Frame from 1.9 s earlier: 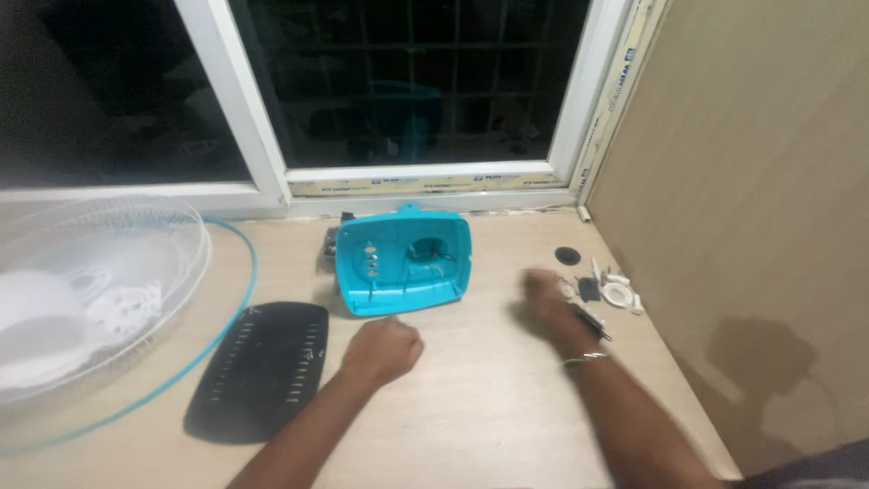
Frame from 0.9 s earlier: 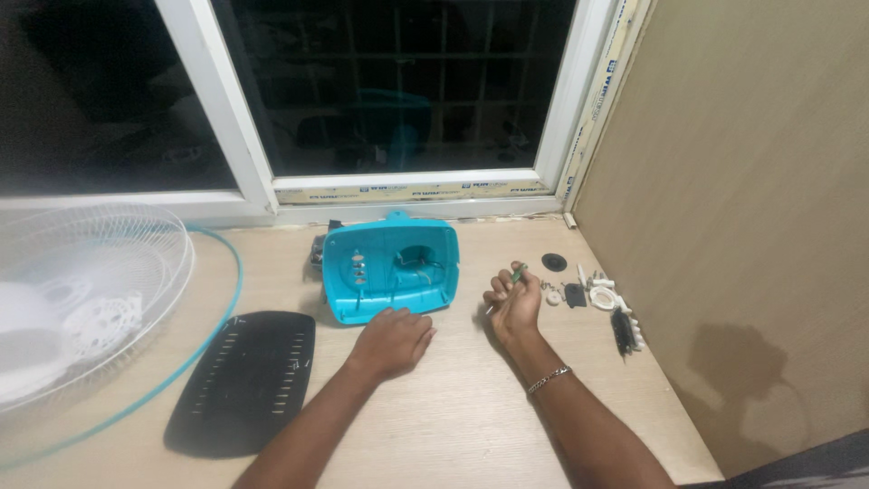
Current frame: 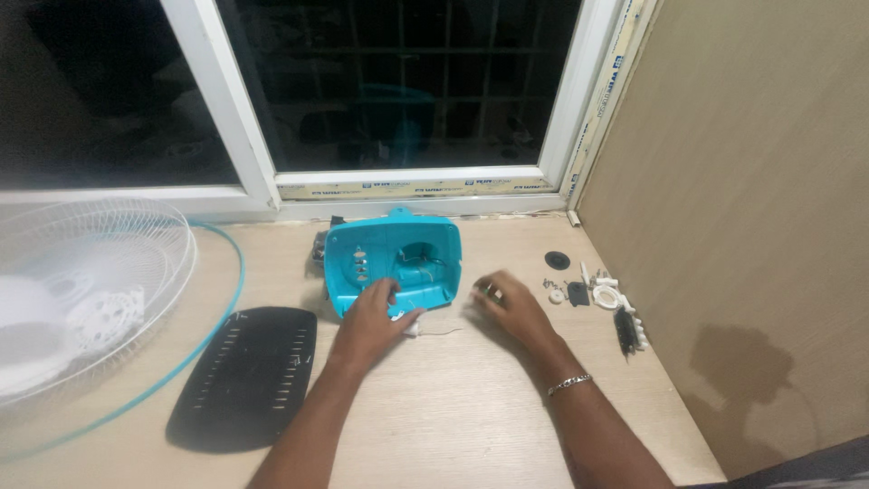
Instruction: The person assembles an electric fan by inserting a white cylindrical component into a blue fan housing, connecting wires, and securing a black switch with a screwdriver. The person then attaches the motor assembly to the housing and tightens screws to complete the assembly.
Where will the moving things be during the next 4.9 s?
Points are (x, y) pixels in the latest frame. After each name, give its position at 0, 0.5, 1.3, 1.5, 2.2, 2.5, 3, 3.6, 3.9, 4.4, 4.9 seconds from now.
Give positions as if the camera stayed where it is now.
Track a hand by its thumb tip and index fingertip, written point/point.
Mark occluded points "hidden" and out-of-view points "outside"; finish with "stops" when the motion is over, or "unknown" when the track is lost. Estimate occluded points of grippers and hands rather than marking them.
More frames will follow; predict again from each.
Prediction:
green screwdriver: (489, 291) (510, 311) (495, 308) stops
white cylindrical capacitor with wires: (411, 330) (411, 324) (445, 314) (444, 320) (447, 330) (450, 336) (459, 336) (460, 335) (459, 340) stops
left hand: (422, 315)/(399, 295) (431, 328)/(419, 316) (439, 311)/(438, 296) (436, 306)/(433, 289) (433, 308)/(436, 295) (431, 311)/(432, 305) (429, 307)/(430, 301) (416, 293)/(428, 305) (422, 300)/(431, 310) (423, 302)/(427, 307) (413, 296)/(418, 296)
right hand: (475, 297)/(475, 290) (451, 328)/(454, 322) (453, 293)/(445, 287) (445, 301)/(439, 292) (446, 303)/(443, 300) (442, 309)/(440, 304) (442, 309)/(439, 301) (444, 303)/(440, 296) (447, 308)/(438, 302) (438, 310)/(438, 304) (431, 306)/(426, 306)

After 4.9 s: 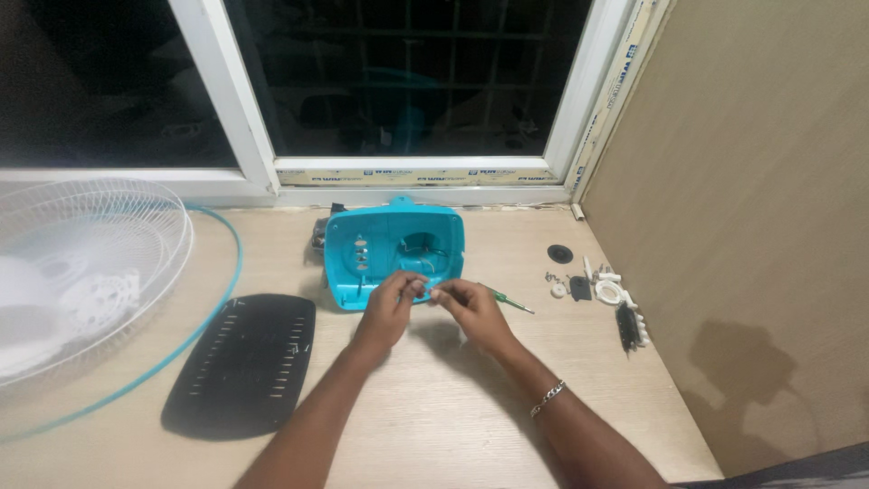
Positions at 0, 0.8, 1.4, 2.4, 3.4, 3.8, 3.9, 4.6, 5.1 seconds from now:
white cylindrical capacitor with wires: (460, 331) hidden hidden (448, 323) (421, 320) (423, 315) (421, 317) (421, 319) (428, 312)
left hand: (418, 284)/(423, 284) (425, 287)/(425, 291) (403, 269)/(419, 285) (419, 288)/(412, 277) stops
right hand: (436, 295)/(431, 295) (437, 295)/(434, 293) (441, 281)/(436, 275) (441, 271)/(434, 272) (438, 285)/(433, 277) (440, 286)/(432, 287) (440, 285)/(433, 288) (439, 290)/(432, 294) (432, 293)/(424, 289)

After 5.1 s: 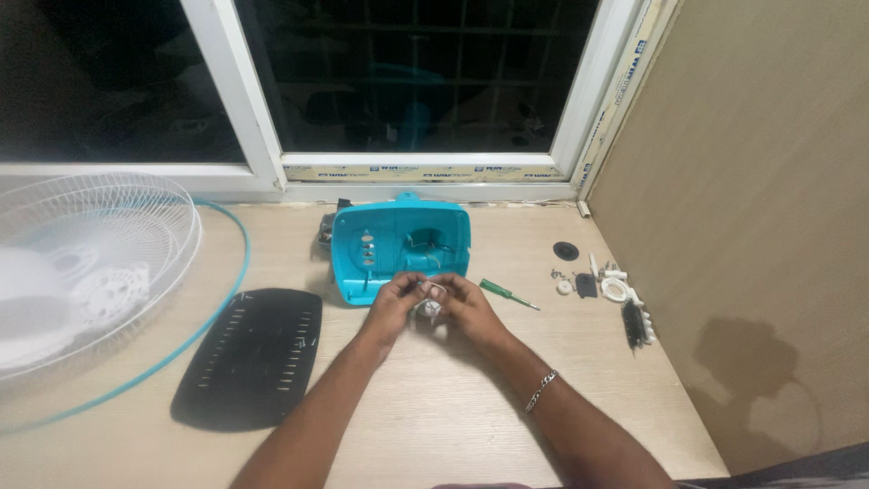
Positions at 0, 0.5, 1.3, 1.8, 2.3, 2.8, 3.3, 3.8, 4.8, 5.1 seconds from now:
white cylindrical capacitor with wires: (430, 308) (440, 321) (446, 339) (450, 334) (454, 328) (458, 335) (457, 332) (457, 329) (445, 312) (440, 307)
left hand: (427, 286)/(431, 284) (430, 289)/(434, 285) (417, 301)/(429, 293) (427, 285)/(427, 286) (426, 292)/(433, 276) (428, 299)/(433, 291) (431, 290)/(433, 290) (425, 295)/(429, 278) (428, 293)/(430, 280) (449, 316)/(440, 291)
right hand: (435, 290)/(427, 286) (439, 289)/(430, 294) (441, 295)/(435, 301) (442, 303)/(439, 291) (446, 289)/(440, 296) (441, 295)/(437, 303) (448, 301)/(442, 294) (445, 290)/(440, 295) (446, 287)/(441, 283) (450, 273)/(445, 271)

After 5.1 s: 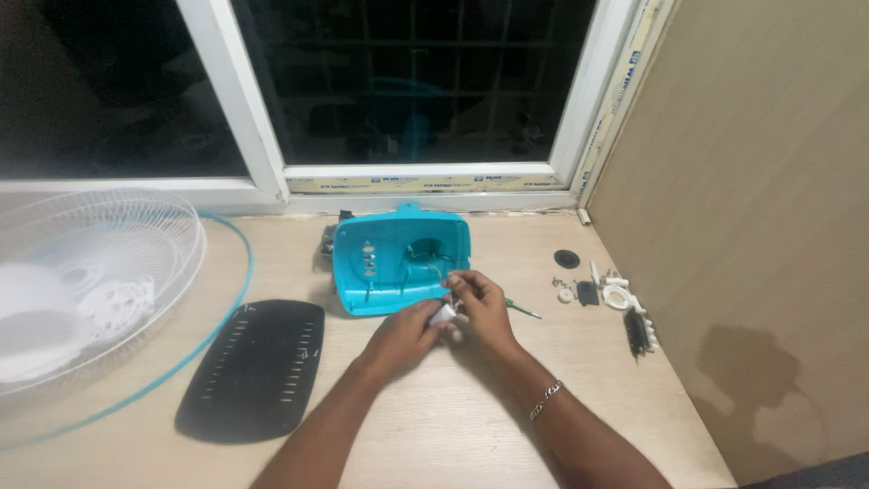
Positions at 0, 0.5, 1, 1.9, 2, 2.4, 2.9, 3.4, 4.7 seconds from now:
white cylindrical capacitor with wires: (443, 315) (379, 271) (392, 273) (403, 277) (402, 279) (409, 287) (440, 273) (458, 269) hidden
left hand: (451, 324)/(442, 299) (392, 276)/(377, 267) (403, 281)/(389, 256) (402, 285)/(397, 267) (400, 286)/(395, 268) (411, 294)/(403, 268) (366, 260)/(338, 248) (341, 258)/(333, 246) (294, 360)/(291, 344)
right hand: (452, 281)/(448, 279) (412, 260)/(420, 247) (413, 276)/(407, 262) (432, 284)/(437, 270) (438, 279)/(445, 264) (423, 310)/(421, 273) (434, 286)/(433, 268) (451, 279)/(452, 269) (565, 344)/(611, 288)

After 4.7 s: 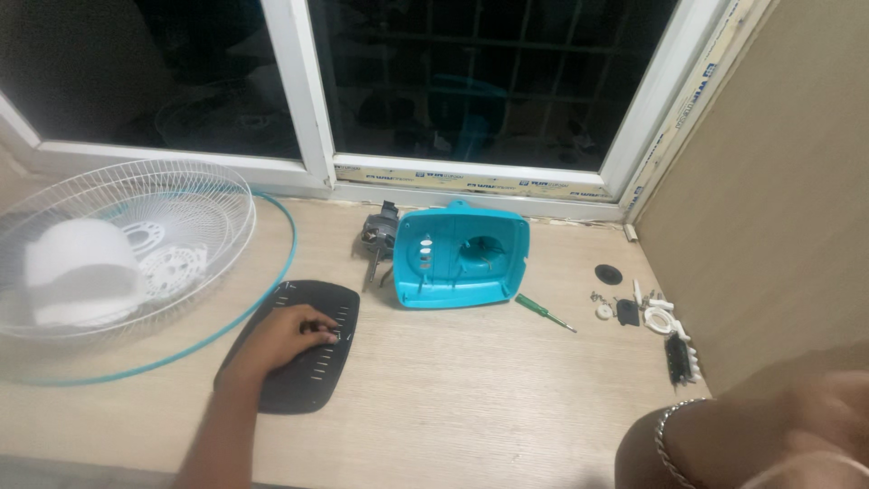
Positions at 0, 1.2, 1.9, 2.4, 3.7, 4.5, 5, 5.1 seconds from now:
white cylindrical capacitor with wires: hidden (463, 333) (463, 333) (463, 333) (483, 266) (474, 280) (480, 276) (480, 275)
blue fan housing: (460, 258) (460, 258) (460, 258) (460, 258) (465, 259) (463, 277) stops
small metal screw: (334, 336) (458, 292) hidden hidden hidden hidden hidden hidden
left hand: (333, 342)/(331, 326) (458, 298)/(456, 290) (483, 300)/(477, 285) (474, 320)/(465, 302) (481, 268)/(478, 262) (471, 285)/(467, 270) (476, 289)/(462, 266) (475, 290)/(460, 268)
right hand: (665, 366)/(726, 315) (464, 305)/(461, 288) (487, 296)/(478, 291) (483, 306)/(476, 298) (514, 282)/(511, 276) (491, 288)/(485, 274) (494, 289)/(489, 281) (494, 290)/(488, 282)

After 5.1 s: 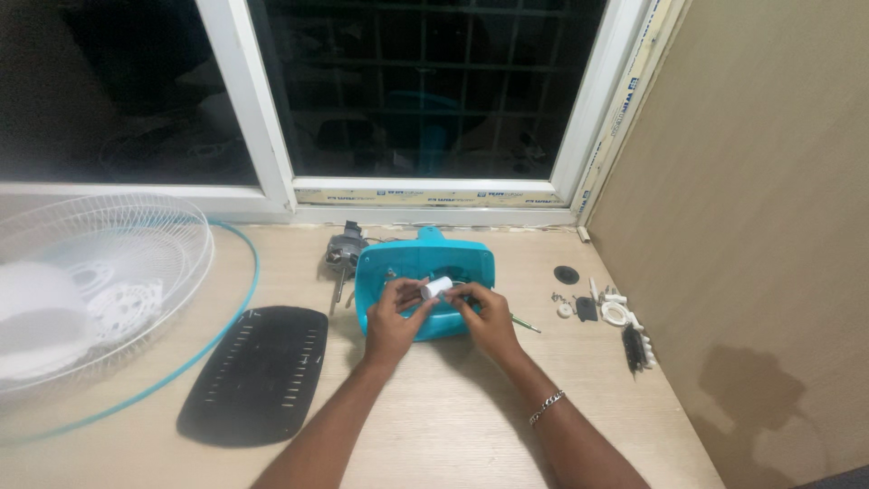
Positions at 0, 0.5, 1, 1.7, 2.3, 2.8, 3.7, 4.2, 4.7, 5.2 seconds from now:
green screwdriver: (519, 322) (519, 322) (519, 322) (519, 322) (519, 322) (519, 322) (504, 316) (532, 269) (469, 295) (448, 321)
left hand: (434, 302)/(417, 281) (437, 305)/(418, 290) (434, 304)/(423, 289) (424, 295)/(431, 241) (434, 298)/(435, 281) (430, 292)/(431, 283) (430, 293)/(427, 282) stops
right hand: (453, 300)/(447, 293) (454, 300)/(451, 293) (457, 301)/(447, 288) (442, 289)/(448, 282) (445, 286)/(453, 287) (443, 281)/(455, 283) (502, 309)/(503, 296) (523, 268)/(527, 259) (463, 293)/(471, 278) (440, 316)/(444, 306)

